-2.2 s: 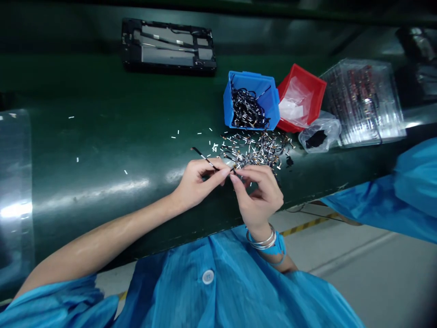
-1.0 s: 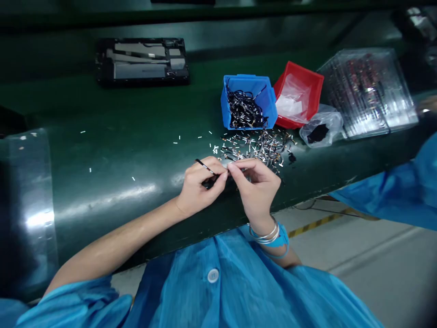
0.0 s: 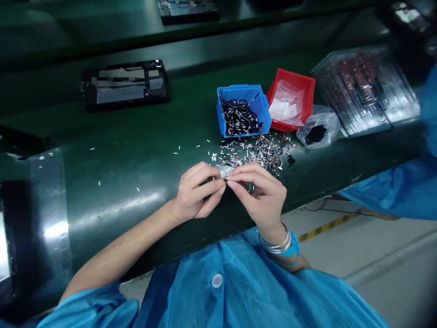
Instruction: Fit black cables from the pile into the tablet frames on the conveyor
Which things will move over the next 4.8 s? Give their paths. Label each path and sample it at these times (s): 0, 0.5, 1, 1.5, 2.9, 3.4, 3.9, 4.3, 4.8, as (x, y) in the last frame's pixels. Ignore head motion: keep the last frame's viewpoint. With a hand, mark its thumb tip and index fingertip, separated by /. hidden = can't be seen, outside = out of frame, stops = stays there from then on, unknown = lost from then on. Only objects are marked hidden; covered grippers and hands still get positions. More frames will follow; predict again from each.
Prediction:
black tablet frame with silver batteries: (125, 85) (125, 85) (125, 85) (125, 85) (86, 96) (118, 85) (171, 171) stops
thin black flex cable: (223, 181) (221, 185) (221, 182) (212, 208) (228, 161) (209, 172) (219, 176) (202, 190) (196, 190)
left hand: (224, 186)/(226, 192) (225, 187)/(227, 192) (224, 185)/(226, 191) (226, 195)/(228, 200) (37, 93)/(33, 99) (73, 89)/(84, 93) (200, 250)/(212, 250) (200, 209)/(205, 219) (192, 201)/(210, 195)
right hand: (229, 179)/(226, 183) (229, 180)/(225, 181) (229, 181)/(224, 181) (227, 187)/(231, 187) (227, 158)/(229, 159) (225, 165)/(225, 166) (223, 173)/(220, 172) (207, 186)/(201, 186) (200, 194)/(190, 198)

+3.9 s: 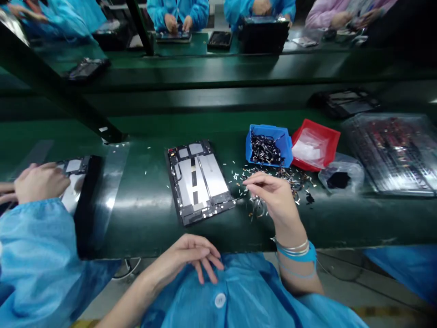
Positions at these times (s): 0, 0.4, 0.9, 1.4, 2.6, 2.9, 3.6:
black tablet frame with silver batteries: (200, 181) (200, 181) (200, 181) (200, 181) (207, 185) (208, 201) (225, 110)
thin black flex cable: (242, 187) (228, 192) (220, 193) (215, 182) (218, 191) (196, 196) (191, 195)
left hand: (212, 245)/(220, 251) (221, 209)/(222, 219) (215, 201)/(229, 201) (213, 193)/(219, 175) (182, 159)/(183, 145) (183, 178)/(182, 163) (181, 223)/(187, 210)
right hand: (245, 186)/(243, 184) (232, 190)/(228, 189) (224, 196)/(216, 197) (218, 192)/(209, 193) (228, 191)/(226, 193) (195, 198)/(192, 188) (191, 196)/(186, 189)

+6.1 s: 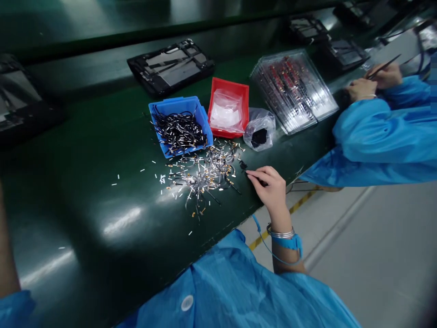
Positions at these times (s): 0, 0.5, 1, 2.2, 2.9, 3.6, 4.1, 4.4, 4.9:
black tablet frame with silver batteries: (171, 67) (171, 67) (171, 67) hidden (133, 217) stops
right hand: (250, 173)/(245, 173) (255, 183)/(250, 185) (254, 177)/(245, 179) (247, 181)/(241, 181) outside (101, 241)/(101, 246) (100, 244)/(98, 247) (110, 236)/(111, 239) (158, 205)/(159, 209)

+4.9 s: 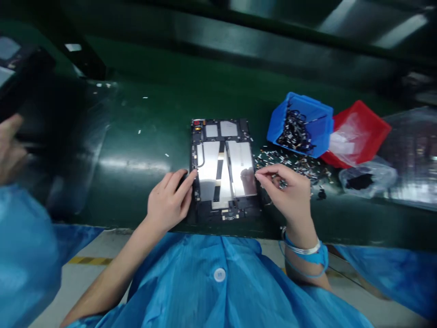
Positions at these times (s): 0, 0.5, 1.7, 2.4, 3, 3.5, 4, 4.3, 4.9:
thin black flex cable: hidden hidden (292, 178) (276, 181) (258, 183) (241, 181) (206, 167) (203, 159) (205, 158)
left hand: (187, 187)/(196, 172) (191, 184)/(199, 171) (261, 185)/(269, 184) (276, 192)/(276, 197) (258, 187)/(267, 168) (239, 193)/(238, 156) (173, 187)/(182, 175) (177, 187)/(189, 172) (180, 188)/(195, 172)
right hand: (259, 173)/(257, 176) (312, 143)/(308, 143) (305, 180)/(299, 177) (281, 189)/(274, 187) (268, 187)/(262, 187) (256, 185)/(248, 181) (201, 162)/(201, 156) (201, 153)/(201, 147) (201, 152)/(200, 148)

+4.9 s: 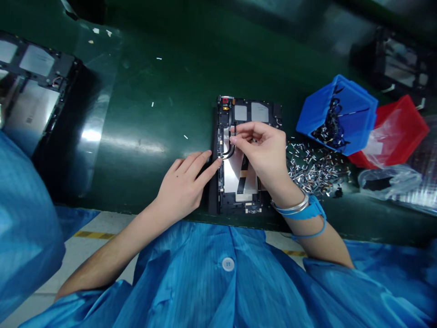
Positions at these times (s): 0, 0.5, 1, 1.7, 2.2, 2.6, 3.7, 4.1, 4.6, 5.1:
black tablet frame with silver batteries: (249, 156) (249, 156) (249, 156) (249, 156) (246, 156) (231, 148) outside stops
black tablet frame with silver batteries: (401, 64) (401, 64) (401, 64) (401, 64) (401, 64) (401, 64) (338, 43) (363, 43) (329, 82) (201, 151)
thin black flex cable: (234, 146) (231, 145) (232, 146) (231, 146) (232, 146) (227, 128) hidden hidden hidden hidden
blue plastic bin of cables: (337, 116) (337, 116) (337, 116) (337, 116) (337, 116) (337, 116) (337, 116) (337, 116) (337, 116) (319, 109)
left hand: (202, 177)/(220, 160) (198, 176)/(219, 161) (202, 173)/(220, 161) (203, 171)/(226, 157) (222, 191)/(217, 162) (221, 190)/(210, 150) (340, 9)/(326, 15) (376, 18)/outside (217, 149)/(226, 82) (170, 199)/(146, 154)
right hand: (230, 138)/(229, 132) (255, 140)/(246, 128) (246, 161)/(233, 161) (242, 148)/(229, 142) (277, 168)/(284, 157) (282, 169)/(275, 154) (326, 177)/(308, 171) (329, 178)/(310, 172) (315, 178)/(295, 175) (380, 119)/(388, 103)

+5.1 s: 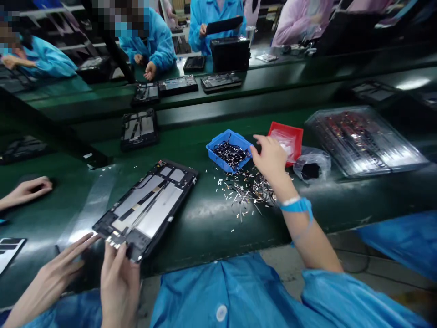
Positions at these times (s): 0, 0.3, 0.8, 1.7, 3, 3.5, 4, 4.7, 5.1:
black tablet frame with silver batteries: (149, 208) (158, 213) (191, 209) (203, 219) (193, 213) stops
thin black flex cable: hidden hidden hidden hidden (233, 149) (217, 169) (218, 173) (218, 178) (208, 179)
left hand: (136, 245)/(122, 222) (139, 250)/(133, 237) (180, 279)/(185, 292) (183, 171)/(186, 170) (202, 164)/(207, 164) (216, 172)/(218, 178) (216, 179)/(225, 181) (216, 183)/(227, 163) (209, 183)/(218, 161)
right hand: (251, 147)/(251, 138) (248, 143)/(248, 144) (241, 150)/(239, 149) (235, 143)/(237, 148) (229, 157)/(228, 159) (224, 163)/(215, 168) (221, 170)/(218, 174) (221, 175)/(218, 180) (212, 180)/(208, 182)

